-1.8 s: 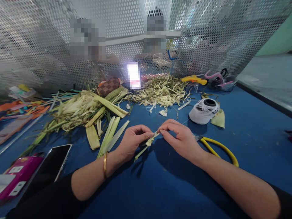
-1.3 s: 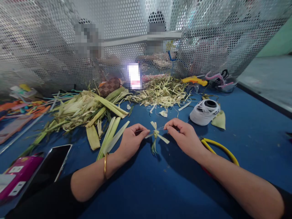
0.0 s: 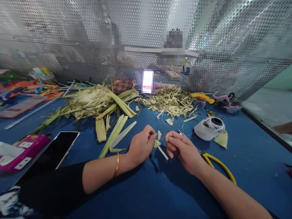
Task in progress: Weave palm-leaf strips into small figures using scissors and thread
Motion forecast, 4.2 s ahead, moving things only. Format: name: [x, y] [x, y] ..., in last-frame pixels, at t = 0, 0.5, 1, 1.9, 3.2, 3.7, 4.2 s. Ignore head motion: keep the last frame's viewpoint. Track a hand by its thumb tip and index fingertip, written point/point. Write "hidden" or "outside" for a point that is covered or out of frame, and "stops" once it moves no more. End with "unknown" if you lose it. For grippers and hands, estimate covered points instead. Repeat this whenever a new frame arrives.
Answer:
small woven palm-leaf figure: [157, 144] [156, 143] [156, 154] [163, 146] [145, 137] [140, 110] [155, 97]
scissors with red and yellow handles: [206, 158] [206, 158] [206, 158] [206, 158] [199, 156] [218, 163] [188, 118]
left hand: [155, 135]/[153, 138] [154, 136]/[154, 139] [159, 138]/[157, 142] [166, 147]/[166, 149] [149, 136]/[147, 141] [146, 109]/[143, 110] [160, 92]/[159, 93]
right hand: [167, 137]/[168, 142] [169, 137]/[168, 143] [158, 146]/[157, 148] [166, 140]/[164, 143] [211, 175]/[206, 164] [224, 186]/[203, 158] [190, 110]/[184, 116]

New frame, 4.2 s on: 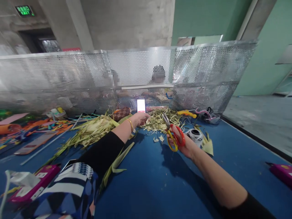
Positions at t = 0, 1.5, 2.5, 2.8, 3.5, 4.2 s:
small woven palm-leaf figure: [148, 119] [153, 131] [149, 126] [150, 123] [153, 127] [136, 137]
scissors with red and yellow handles: [172, 132] [169, 143] [175, 136] [177, 135] [176, 136] [175, 146]
left hand: [151, 115]/[150, 116] [154, 127]/[154, 128] [151, 123]/[154, 123] [151, 121]/[156, 119] [153, 123]/[155, 122] [138, 136]/[135, 135]
right hand: [170, 126]/[168, 131] [160, 142]/[162, 145] [174, 127]/[170, 136] [174, 127]/[173, 134] [167, 133]/[171, 134] [167, 150]/[172, 143]

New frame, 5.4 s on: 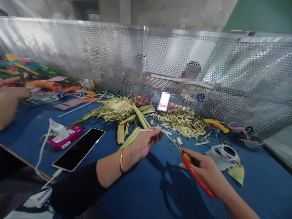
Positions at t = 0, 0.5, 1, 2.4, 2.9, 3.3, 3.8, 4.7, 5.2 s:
small woven palm-leaf figure: [158, 131] [158, 131] [163, 136] [167, 142] [164, 135] [163, 135] [162, 139] [161, 142] [161, 138]
scissors with red and yellow handles: [186, 158] [187, 158] [191, 156] [192, 155] [191, 155] [186, 154] [183, 154] [181, 156] [182, 153]
left hand: [160, 131]/[157, 129] [161, 130]/[159, 129] [164, 135]/[162, 136] [169, 139]/[167, 141] [164, 134]/[163, 132] [165, 131]/[162, 132] [161, 132]/[161, 134] [160, 134]/[161, 135] unknown
right hand: [179, 162]/[177, 150] [179, 162]/[178, 150] [183, 161]/[181, 148] [185, 158]/[182, 151] [182, 158]/[182, 146] [180, 159]/[180, 145] [180, 158]/[179, 144] [178, 158]/[177, 144] [181, 155]/[180, 144]

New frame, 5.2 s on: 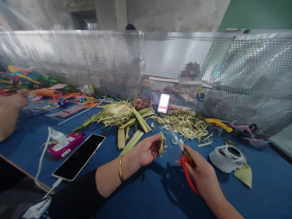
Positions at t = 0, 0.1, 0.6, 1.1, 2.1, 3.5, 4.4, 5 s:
scissors with red and yellow handles: [185, 156] [194, 151] [197, 152] [196, 155] [193, 158] [194, 159] [193, 159] [198, 155]
right hand: [183, 159]/[182, 146] [187, 154]/[188, 144] [186, 152]/[185, 145] [188, 160]/[186, 144] [189, 161]/[185, 148] [190, 162]/[185, 148] [190, 162]/[185, 149] [192, 157]/[189, 145]

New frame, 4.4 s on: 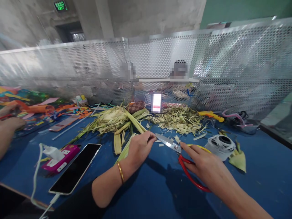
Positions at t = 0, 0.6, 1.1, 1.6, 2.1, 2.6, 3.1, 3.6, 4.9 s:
small woven palm-leaf figure: [155, 137] [157, 136] [158, 140] [167, 149] [168, 153] [169, 152] [167, 151] [169, 152] [171, 152]
scissors with red and yellow handles: [183, 153] [187, 149] [183, 155] [180, 160] stops
left hand: [153, 138]/[155, 139] [154, 137]/[154, 138] [158, 139]/[159, 136] [169, 150]/[166, 147] [173, 155]/[171, 151] [174, 155]/[170, 150] [171, 152]/[167, 149] [171, 151]/[167, 150] [173, 152]/[174, 156]
right hand: [185, 156]/[179, 145] [186, 152]/[182, 140] [187, 157]/[183, 150] [175, 147]/[173, 148] [172, 148]/[172, 153] [174, 147]/[174, 151] [170, 152]/[171, 156] [171, 152]/[172, 154] [171, 152]/[173, 154]

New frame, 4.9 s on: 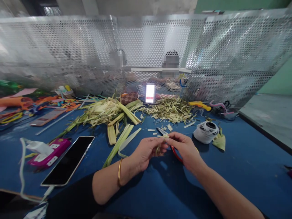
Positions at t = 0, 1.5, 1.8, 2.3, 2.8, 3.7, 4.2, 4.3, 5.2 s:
small woven palm-leaf figure: [165, 138] [167, 137] [167, 136] [167, 137] [165, 137] [161, 131] hidden hidden hidden
scissors with red and yellow handles: [173, 145] [173, 145] [173, 145] [173, 145] [173, 145] [173, 145] [174, 142] [175, 143] [171, 130]
left hand: [166, 138]/[167, 142] [168, 139]/[167, 146] [169, 137]/[168, 146] [169, 140]/[169, 144] [169, 142]/[167, 142] [148, 127]/[147, 127] [149, 129]/[149, 128] [150, 129]/[149, 128] [132, 135]/[130, 137]
right hand: [165, 138]/[166, 140] [167, 135]/[165, 133] [171, 132]/[167, 130] [167, 135]/[167, 136] [167, 135]/[166, 137] [159, 127]/[163, 131] [176, 141]/[175, 137] [184, 150]/[176, 142] [172, 134]/[171, 128]

